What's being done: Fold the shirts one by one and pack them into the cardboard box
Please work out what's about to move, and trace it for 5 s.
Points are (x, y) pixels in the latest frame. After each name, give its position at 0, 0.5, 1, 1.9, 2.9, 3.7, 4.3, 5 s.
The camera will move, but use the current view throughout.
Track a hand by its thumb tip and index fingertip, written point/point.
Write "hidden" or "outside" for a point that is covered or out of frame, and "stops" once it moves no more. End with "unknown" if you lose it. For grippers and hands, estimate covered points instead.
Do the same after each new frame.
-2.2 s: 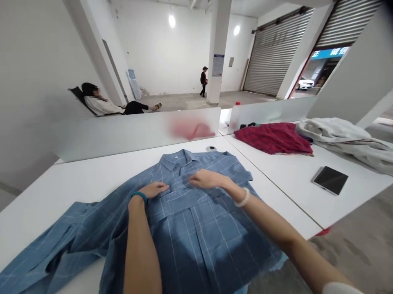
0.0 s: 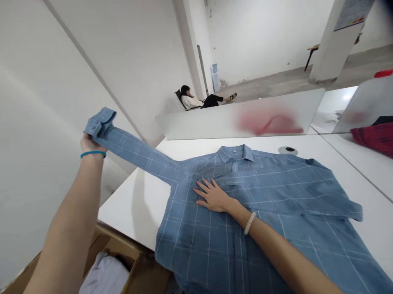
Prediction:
blue checked shirt: (236, 212) (236, 217) (235, 222) (237, 218) (236, 217) (237, 211) (231, 198) (232, 198)
right hand: (196, 203)/(194, 190) (196, 203)/(193, 190) (239, 150)/(225, 154) (292, 130)/(292, 141) (291, 180)/(296, 177) (267, 163)/(270, 154) unknown

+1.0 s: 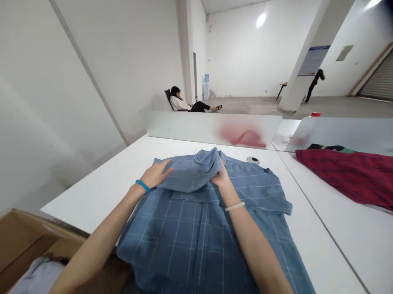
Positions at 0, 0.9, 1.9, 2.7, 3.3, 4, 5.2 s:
blue checked shirt: (203, 216) (204, 212) (205, 212) (206, 208) (203, 197) stops
left hand: (174, 170)/(173, 161) (151, 184)/(154, 180) (147, 186)/(151, 176) (190, 183)/(187, 173) (193, 172)/(191, 163) (194, 170)/(192, 162) (194, 169)/(192, 162)
right hand: (215, 153)/(203, 156) (254, 142)/(253, 151) (251, 183)/(255, 180) (235, 167)/(239, 161) unknown

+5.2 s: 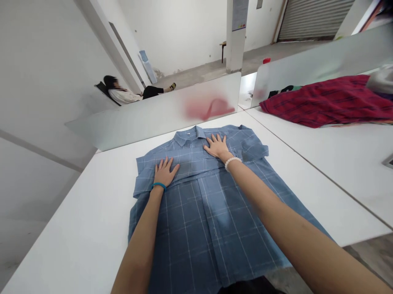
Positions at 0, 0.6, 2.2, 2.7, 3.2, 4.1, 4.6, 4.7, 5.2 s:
blue checked shirt: (201, 186) (200, 189) (202, 197) (205, 202) (209, 213) (203, 191) (208, 210) stops
left hand: (178, 165)/(172, 158) (178, 165)/(172, 158) outside unknown
right hand: (204, 146)/(207, 138) (205, 143)/(207, 135) outside unknown

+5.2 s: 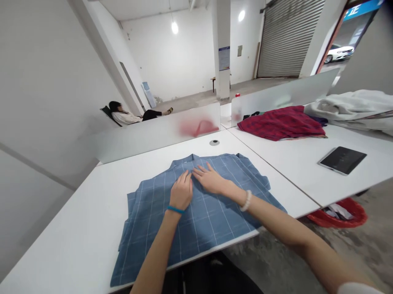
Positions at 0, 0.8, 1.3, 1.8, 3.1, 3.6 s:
blue checked shirt: (195, 204) (196, 198) (193, 200) (191, 205) (184, 207) (207, 211)
left hand: (189, 180)/(190, 174) (188, 167)/(179, 162) (171, 165)/(164, 162) (147, 180)/(137, 180) (218, 213)/(208, 196) (242, 219)/(233, 201)
right hand: (202, 179)/(192, 174) (200, 166)/(201, 160) (198, 168)/(200, 161) (199, 170)/(199, 163) (276, 223)/(272, 242) (281, 225)/(278, 232)

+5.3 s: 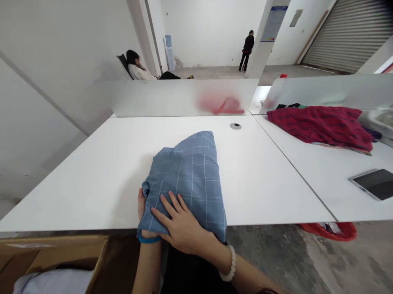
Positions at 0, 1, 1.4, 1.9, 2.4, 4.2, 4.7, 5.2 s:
blue checked shirt: (186, 181) (188, 183) (191, 190) (193, 195) (192, 200) outside outside outside
left hand: (142, 192)/(156, 180) (186, 187)/(180, 174) (167, 202)/(155, 188) (165, 214)/(151, 204) (156, 230)/(141, 226) outside outside outside
right hand: (156, 238)/(152, 210) (207, 230)/(197, 214) (208, 249)/(200, 226) (197, 171)/(196, 160) (208, 166)/(211, 152) outside outside outside

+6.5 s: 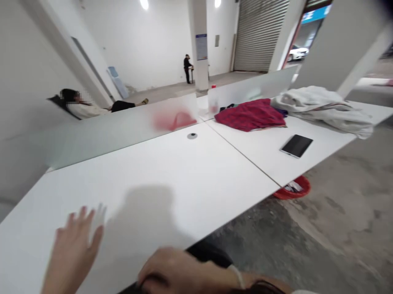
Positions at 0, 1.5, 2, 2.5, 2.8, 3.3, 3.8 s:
red plaid shirt: (252, 115) (250, 112) (199, 119) (186, 150) (182, 155) (143, 160) (146, 172)
left hand: (100, 232)/(90, 209) (215, 171)/(215, 166) (247, 191)/(245, 175) (229, 183)/(223, 167) (181, 196)/(192, 169) (199, 222)/(193, 196) (196, 220)/(186, 195)
right hand: (147, 286)/(139, 282) (240, 116)/(238, 114) (213, 104)/(196, 104) (171, 125)/(155, 98) (149, 143)/(133, 115) (73, 172)/(8, 129) (97, 176)/(62, 148)

